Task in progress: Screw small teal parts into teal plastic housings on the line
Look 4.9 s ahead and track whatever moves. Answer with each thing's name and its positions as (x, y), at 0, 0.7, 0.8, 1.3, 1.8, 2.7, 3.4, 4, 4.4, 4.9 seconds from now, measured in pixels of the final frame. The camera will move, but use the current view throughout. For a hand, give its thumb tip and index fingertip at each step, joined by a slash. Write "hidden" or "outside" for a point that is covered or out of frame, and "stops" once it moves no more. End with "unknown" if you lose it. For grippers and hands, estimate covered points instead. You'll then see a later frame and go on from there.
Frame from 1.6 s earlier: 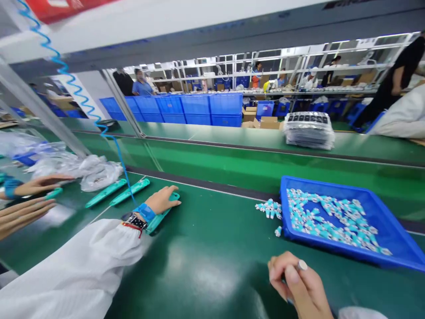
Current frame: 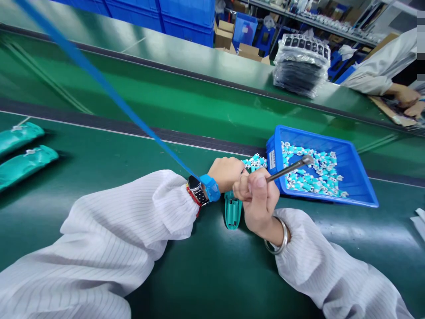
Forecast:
metal screwdriver rod: (274, 176) (298, 172) (288, 171) (286, 174) (290, 188) (288, 209) (277, 205) (259, 200) (262, 204) (290, 206)
teal plastic housing: (233, 202) (236, 203) (236, 202) (236, 203) (235, 203) (238, 202) (234, 200) (229, 199) (230, 212) (257, 253)
left hand: (248, 178)/(236, 180) (248, 175)/(238, 177) (250, 178)/(238, 178) (248, 177)/(238, 178) (248, 171)/(240, 177) (250, 170)/(241, 175) (247, 170)/(238, 174) (242, 169)/(235, 175) (248, 193)/(248, 183) (302, 286)/(270, 279)
right hand: (260, 176)/(251, 195) (286, 171)/(269, 184) (279, 170)/(266, 184) (277, 174)/(262, 185) (272, 189)/(258, 196) (274, 213)/(256, 221) (262, 212)/(250, 222) (269, 204)/(254, 184) (262, 209)/(248, 198) (279, 233)/(275, 232)

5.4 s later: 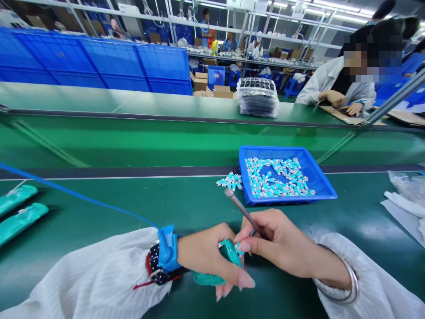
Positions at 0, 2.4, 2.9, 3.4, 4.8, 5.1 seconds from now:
metal screwdriver rod: (251, 219) hidden hidden (254, 218) (241, 196) (240, 203)
teal plastic housing: (219, 265) hidden hidden hidden (334, 211) (334, 211)
teal plastic housing: (19, 222) outside outside outside (208, 232) (209, 233)
left hand: (254, 289)/(237, 287) (59, 216)/(51, 199) (41, 210)/(40, 210) (68, 219)/(61, 218) (236, 206)/(230, 204) (231, 207)/(227, 205)

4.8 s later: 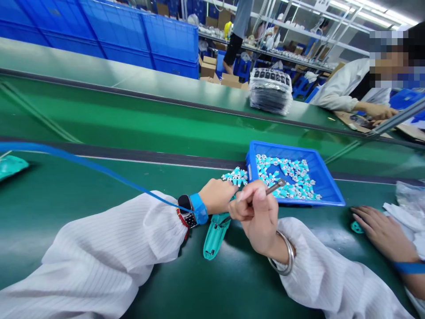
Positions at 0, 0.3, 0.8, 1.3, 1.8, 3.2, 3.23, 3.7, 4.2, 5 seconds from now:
metal screwdriver rod: (258, 196) (255, 202) (254, 203) (247, 209) (241, 205) (270, 224) (270, 230) (255, 268) (247, 259) (291, 168)
teal plastic housing: (217, 230) (215, 233) (216, 228) (217, 233) (219, 235) (226, 229) (226, 229) (229, 229) (230, 228) (219, 224)
left hand: (239, 203)/(233, 199) (234, 203)/(231, 200) (238, 201)/(230, 199) (248, 210)/(236, 206) (245, 209)/(236, 210) (244, 197)/(237, 200) (244, 197)/(237, 199) (245, 197)/(237, 198) (247, 197)/(238, 200) (238, 193)/(225, 200)
right hand: (261, 190)/(246, 203) (254, 196)/(241, 209) (253, 203)/(239, 214) (250, 211)/(242, 223) (235, 204)/(233, 223) (270, 225)/(265, 240) (271, 231)/(265, 246) (258, 275)/(254, 283) (242, 262)/(245, 269) (275, 164)/(274, 169)

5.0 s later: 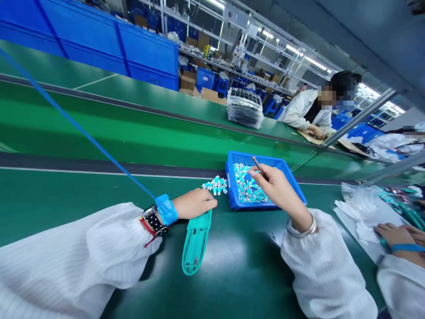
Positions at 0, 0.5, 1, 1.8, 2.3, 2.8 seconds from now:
metal screwdriver rod: (263, 175) (246, 180) (243, 185) (242, 200) (250, 193) (242, 205)
teal plastic housing: (197, 237) (210, 238) (209, 244) (214, 239) (217, 231) (217, 244)
small teal and white part: hidden hidden hidden (233, 207) (241, 196) (234, 224)
left hand: (217, 203)/(204, 211) (225, 203)/(213, 207) (227, 204)/(213, 209) (243, 204)/(235, 204) (241, 226)/(232, 201) (251, 256)/(240, 230)
right hand: (250, 172)/(249, 177) (243, 196)/(240, 186) (242, 198)/(242, 198) (230, 215)/(237, 211) (233, 203)/(235, 203) (227, 220)/(233, 223)

